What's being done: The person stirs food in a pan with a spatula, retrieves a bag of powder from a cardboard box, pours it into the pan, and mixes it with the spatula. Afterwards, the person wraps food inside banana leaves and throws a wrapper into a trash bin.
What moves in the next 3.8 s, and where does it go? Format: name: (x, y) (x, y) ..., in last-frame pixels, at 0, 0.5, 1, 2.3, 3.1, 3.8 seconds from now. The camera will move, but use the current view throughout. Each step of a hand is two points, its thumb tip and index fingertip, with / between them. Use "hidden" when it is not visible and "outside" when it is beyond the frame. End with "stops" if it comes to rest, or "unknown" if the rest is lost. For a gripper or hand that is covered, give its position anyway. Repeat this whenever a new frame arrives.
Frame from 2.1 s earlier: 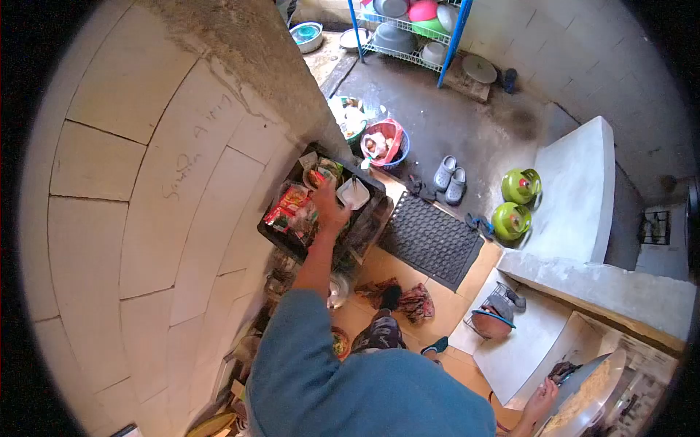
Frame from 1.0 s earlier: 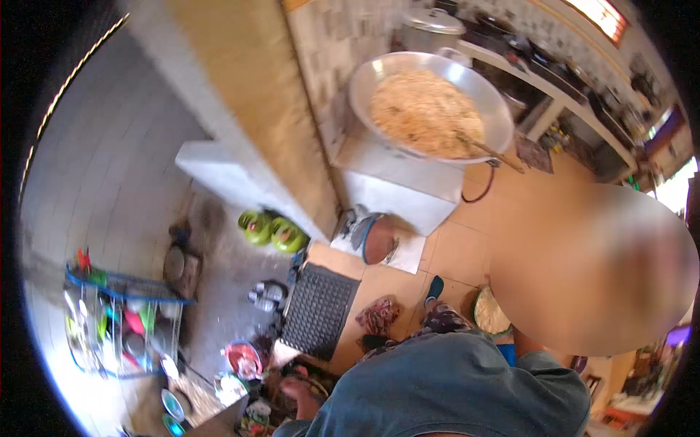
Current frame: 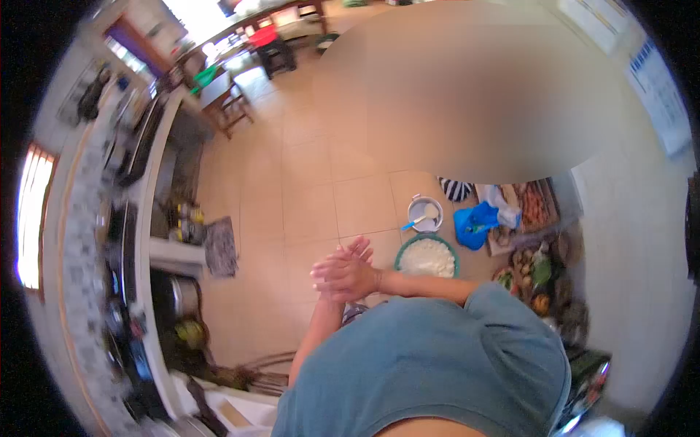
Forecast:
clear plastic bag of brown powder: hidden hidden hidden (499, 127) (512, 112) (464, 26)
left hand: (337, 249)/(358, 238) (320, 136)/(329, 136) (336, 60)/(342, 62) (442, 60)/(439, 63) (446, 64)/(444, 68) (464, 23)/(468, 27)
right hand: (326, 280)/(318, 262) (450, 244)/(455, 246) (441, 138)/(442, 143) (497, 128)/(497, 130) (510, 113)/(514, 114) (468, 29)/(471, 29)

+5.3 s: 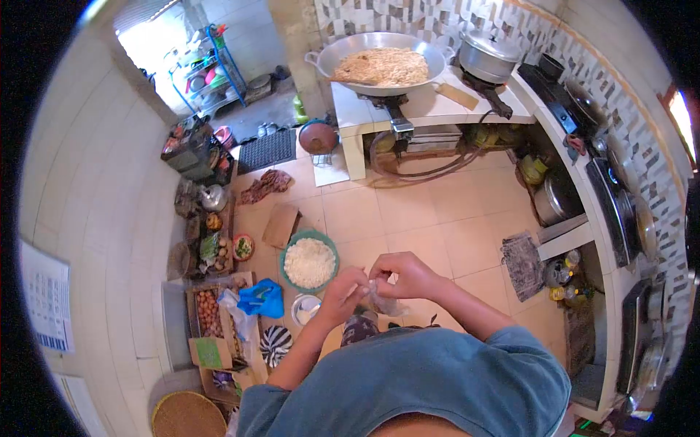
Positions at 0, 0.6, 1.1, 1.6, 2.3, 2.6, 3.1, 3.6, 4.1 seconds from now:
clear plastic bag of brown powder: (382, 295) (332, 152) (311, 115) (333, 90) (340, 82) (337, 75) (334, 80) (359, 91) (368, 94)
left hand: (366, 288)/(365, 285) (326, 140)/(325, 140) (315, 120)/(312, 115) (327, 91)/(330, 91) (331, 79)/(334, 80) (305, 91)/(308, 94) (308, 95)/(323, 90) (345, 93)/(346, 95) (349, 97)/(352, 99)
right hand: (377, 283)/(375, 279) (329, 167)/(334, 157) (321, 114)/(323, 114) (343, 83)/(344, 83) (350, 87)/(345, 84) (331, 77)/(326, 80) (346, 59)/(336, 68) (359, 100)/(349, 96) (359, 100)/(355, 94)

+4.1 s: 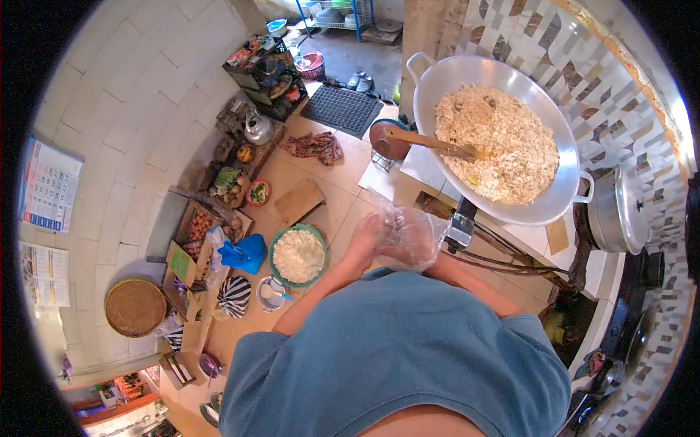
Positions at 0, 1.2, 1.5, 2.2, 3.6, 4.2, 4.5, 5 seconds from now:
clear plastic bag of brown powder: (408, 236) (398, 217) (421, 232) (406, 244) (434, 221) (430, 243) (436, 227) (441, 183)
left hand: (381, 217)/(390, 216) (361, 204)/(388, 207) (400, 223)/(412, 220) (398, 235)/(395, 233) (428, 198)/(430, 201) (423, 231)/(424, 229) (416, 194)/(439, 205) (421, 152)/(448, 160)
right hand: (378, 250)/(388, 227) (439, 222)/(441, 209) (418, 237)/(416, 220) (409, 234)/(403, 232) (445, 202)/(437, 207) (446, 220)/(432, 238) (463, 201)/(453, 224) (498, 154)/(502, 167)

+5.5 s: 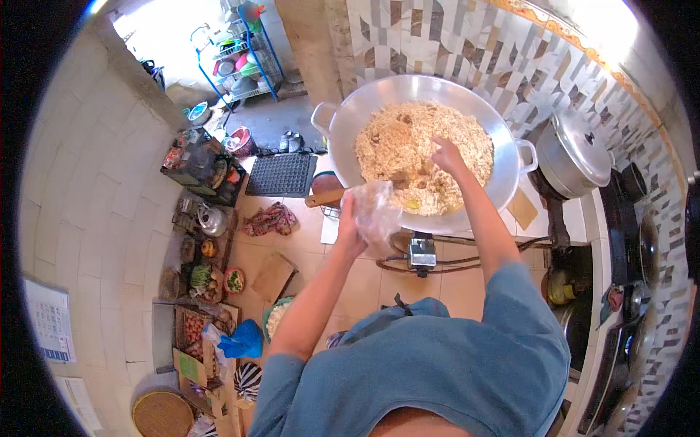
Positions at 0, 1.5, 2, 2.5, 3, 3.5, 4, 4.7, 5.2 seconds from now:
clear plastic bag of brown powder: (375, 216) (406, 169) (405, 184) (385, 183) (344, 186) (257, 272) (245, 288) (252, 282) hidden
long wooden spatula: (337, 194) (337, 194) (337, 194) (337, 194) (337, 194) (376, 190) (460, 171) (456, 180) (450, 188)
left hand: (351, 193)/(376, 189) (392, 144)/(406, 154) (389, 162)/(396, 171) (356, 167)/(372, 165) (306, 177)/(328, 166) (237, 269)/(242, 254) (236, 285)/(236, 273) (239, 273)/(241, 263) (242, 302)/(242, 284)
right hand: (430, 151)/(431, 145) (433, 155)/(435, 163) (406, 165)/(402, 167) (449, 147)/(451, 149) (426, 153)/(429, 146) (349, 195)/(352, 188) (474, 210)/(475, 206) (472, 203)/(473, 191) (438, 248)/(440, 229)

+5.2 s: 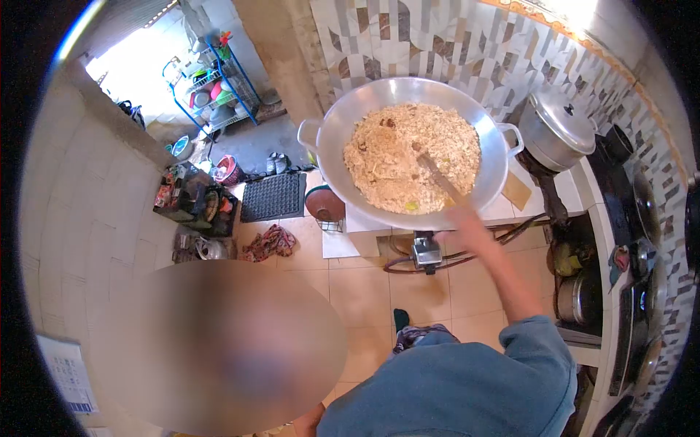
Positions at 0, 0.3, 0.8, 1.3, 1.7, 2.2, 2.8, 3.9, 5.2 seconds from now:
left hand: (262, 329)/(258, 311) (274, 427)/(269, 409) outside outside outside outside unknown
right hand: (444, 243)/(442, 225) outside/(276, 426) outside outside outside outside unknown

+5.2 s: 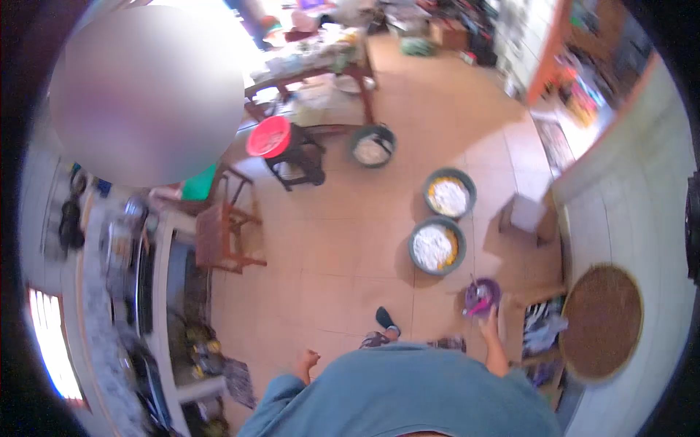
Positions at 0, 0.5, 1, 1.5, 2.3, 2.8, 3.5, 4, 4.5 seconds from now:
green basin of flour and eggs: (436, 246) (436, 246) (436, 246) (436, 246) (436, 246) (436, 246) (449, 223) (480, 150) (491, 91)
green basin of flour and eggs: (450, 193) (450, 193) (450, 193) (450, 193) (450, 193) (450, 193) (450, 193) (483, 117) (486, 58)
left hand: (321, 352)/(318, 354) (327, 239)/(327, 241) (331, 149)/(332, 152) (350, 119)/(350, 121) (392, 159)/(390, 159) (434, 128)/(436, 150) (451, 143)/(454, 161) (408, 144)/(408, 157) (395, 107)/(392, 114)
right hand: (480, 318)/(494, 303) (444, 295)/(445, 296) (441, 145)/(439, 146) (442, 190)/(439, 192) (426, 239)/(425, 243) (426, 267)/(421, 273) (432, 248)/(433, 254) (465, 172)/(464, 175) (463, 161)/(462, 161)

